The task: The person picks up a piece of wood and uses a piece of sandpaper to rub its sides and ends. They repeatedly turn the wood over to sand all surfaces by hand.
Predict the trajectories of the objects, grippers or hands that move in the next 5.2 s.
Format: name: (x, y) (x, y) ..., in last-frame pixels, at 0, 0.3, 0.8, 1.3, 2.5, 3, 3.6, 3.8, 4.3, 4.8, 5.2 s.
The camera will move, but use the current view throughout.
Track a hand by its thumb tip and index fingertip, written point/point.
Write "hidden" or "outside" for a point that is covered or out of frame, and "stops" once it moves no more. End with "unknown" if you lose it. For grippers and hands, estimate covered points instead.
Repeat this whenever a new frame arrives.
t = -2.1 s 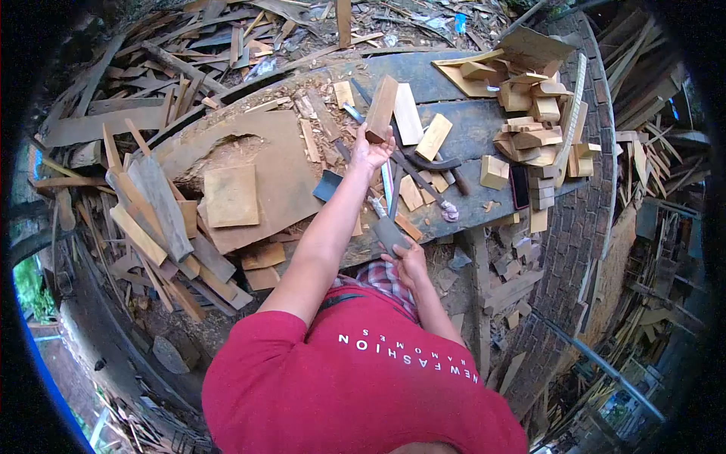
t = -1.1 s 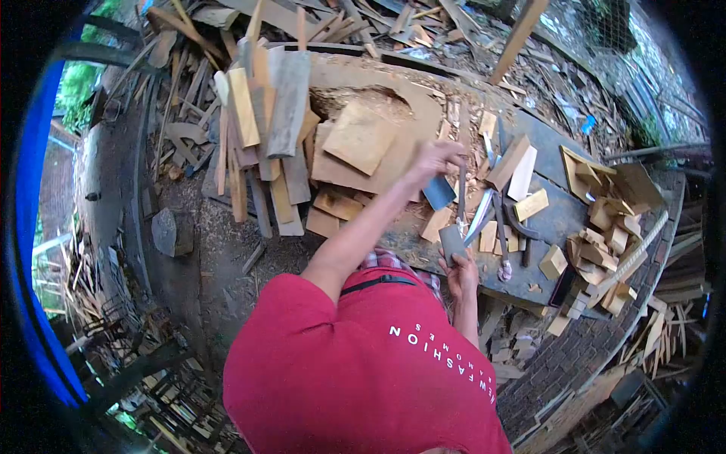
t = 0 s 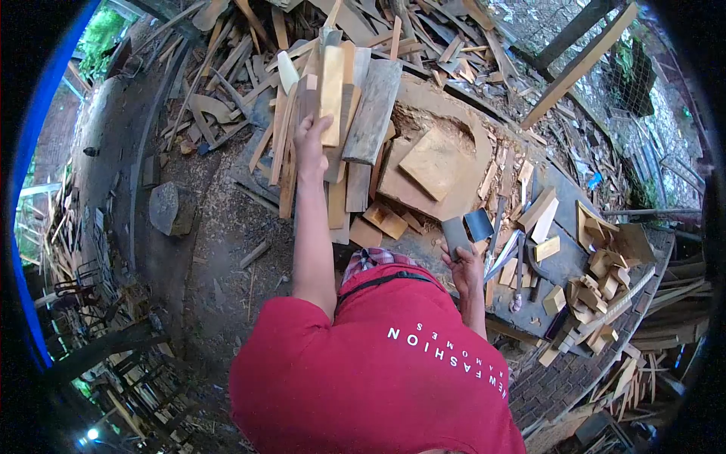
gray sandpaper piece: (456, 236) (479, 225) (427, 220) (445, 171) (435, 178) (410, 215) (410, 216) (434, 182) (411, 216) (443, 165) (428, 189)
long yellow wood block: (331, 95) (416, 155) (429, 203) (424, 206) (429, 201) (431, 198) (431, 197) (429, 200) (434, 197) (430, 202) (431, 201)
left hand: (328, 116)/(324, 109) (396, 170)/(404, 163) (407, 200)/(418, 202) (407, 204)/(424, 213) (406, 200)/(425, 210) (403, 198)/(415, 209) (405, 199)/(416, 209) (406, 202)/(423, 212) (408, 197)/(423, 208) (410, 201)/(427, 211) (408, 203)/(424, 211)
right hand: (460, 248)/(459, 237) (486, 234)/(482, 224) (443, 241)/(441, 225) (454, 202)/(446, 178) (445, 211)/(436, 182) (432, 250)/(417, 220) (429, 254)/(412, 225) (448, 213)/(434, 189) (434, 249)/(420, 220) (454, 189)/(442, 165) (443, 218)/(429, 196)

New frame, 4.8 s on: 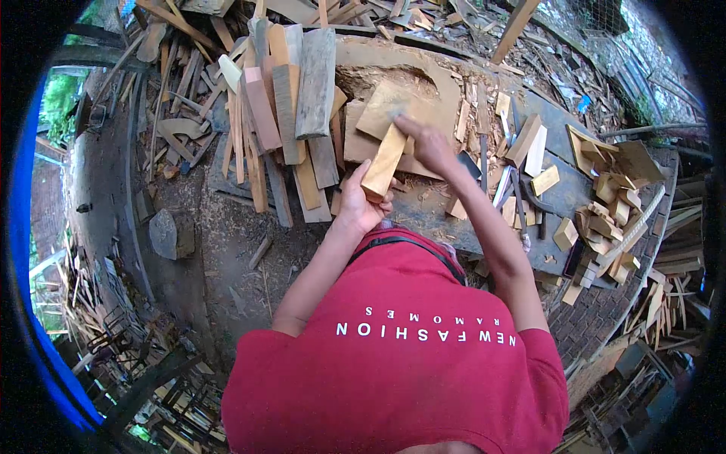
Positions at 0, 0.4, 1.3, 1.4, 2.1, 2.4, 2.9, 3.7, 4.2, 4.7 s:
gray sandpaper piece: (398, 116) (382, 144) (403, 114) (398, 112) (391, 119) (377, 168) (376, 129) (372, 160) (390, 115) (384, 118)
right hand: (418, 137)/(397, 115) (409, 170)/(383, 151) (418, 140)/(400, 121) (412, 131)/(399, 113) (405, 152)/(392, 124) (394, 200)/(375, 178) (396, 159)/(379, 135) (390, 191)/(369, 166) (400, 143)/(383, 116) (394, 149)/(378, 125)

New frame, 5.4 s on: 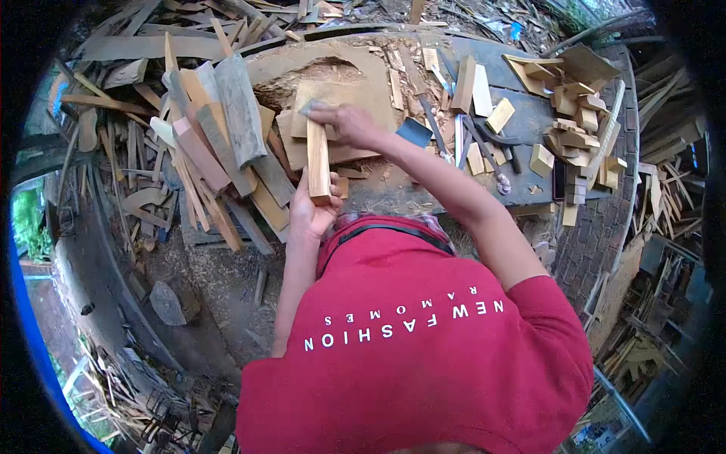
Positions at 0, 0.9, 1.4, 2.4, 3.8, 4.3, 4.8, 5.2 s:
gray sandpaper piece: (312, 109) (307, 137) (306, 104) (315, 167) (316, 169) (313, 129) (313, 111) (317, 178)
right hand: (332, 126)/(305, 116) (332, 159)/(306, 145) (324, 126)/(301, 111) (344, 190)/(315, 176) (345, 193)/(316, 180) (338, 157)/(311, 139) (333, 134)/(307, 119) (355, 198)/(320, 187)

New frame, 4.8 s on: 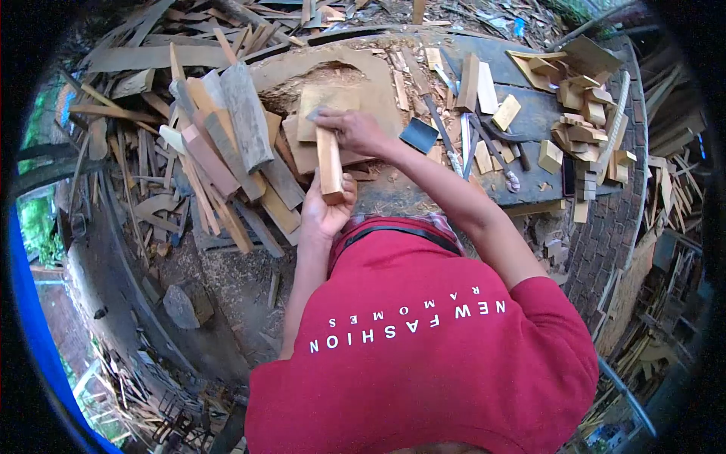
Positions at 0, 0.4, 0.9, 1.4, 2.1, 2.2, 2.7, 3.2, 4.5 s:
gray sandpaper piece: (316, 115) (321, 179) (317, 136) (317, 104) (314, 115) (314, 109) (327, 138) (318, 181) (315, 139)
left hand: (316, 168)/(340, 169) (320, 173)/(338, 168) (315, 168)/(337, 167) (316, 166)/(339, 164) (312, 166)/(339, 169) (303, 160)/(335, 163) (311, 165)/(338, 165) (308, 169)/(333, 164) (309, 171)/(337, 167)
right hand: (337, 137)/(311, 122) (359, 199)/(324, 188) (344, 158)/(315, 145) (338, 122)/(312, 111) (338, 132)/(312, 124) (335, 125)/(309, 115) (347, 164)/(324, 152) (350, 209)/(322, 194) (337, 154)/(313, 142)

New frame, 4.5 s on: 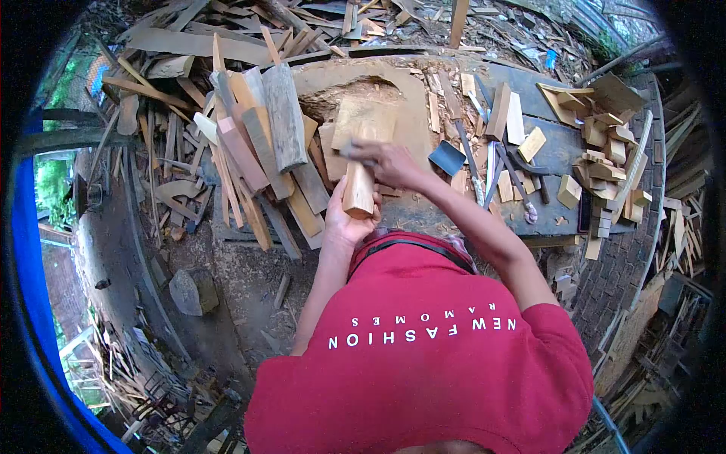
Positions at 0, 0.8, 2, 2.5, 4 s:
gray sandpaper piece: (352, 149) (350, 166) (354, 129) (343, 174) (350, 159)
right hand: (371, 166)/(349, 152) (372, 187)/(351, 171) (372, 145)/(354, 131) (378, 191)/(351, 177) (383, 173)/(356, 165)

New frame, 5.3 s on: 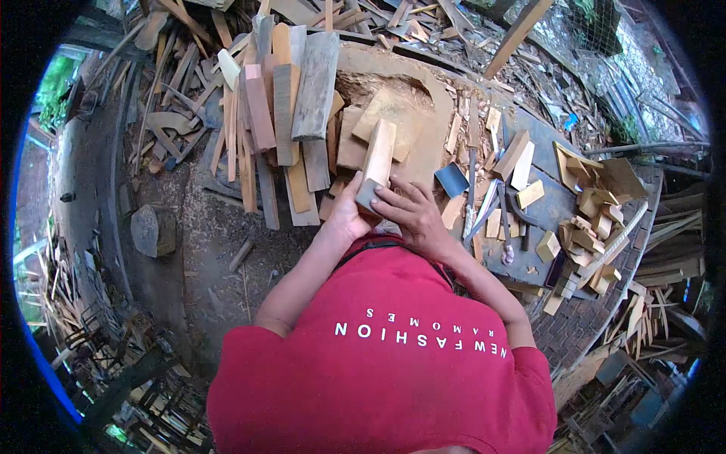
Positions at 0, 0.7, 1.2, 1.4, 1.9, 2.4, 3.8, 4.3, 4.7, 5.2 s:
gray sandpaper piece: (368, 194) (364, 188) (373, 127) (371, 181) (377, 127) (375, 131) (382, 117) (367, 181) (384, 131) (388, 127)
right hand: (398, 216)/(378, 203) (395, 210)/(371, 197) (394, 145)/(377, 130) (403, 206)/(379, 188) (402, 147)/(382, 129) (397, 155)/(381, 136) (396, 141)/(382, 121) (398, 213)/(376, 190) (401, 155)/(388, 137) (404, 153)/(392, 135)

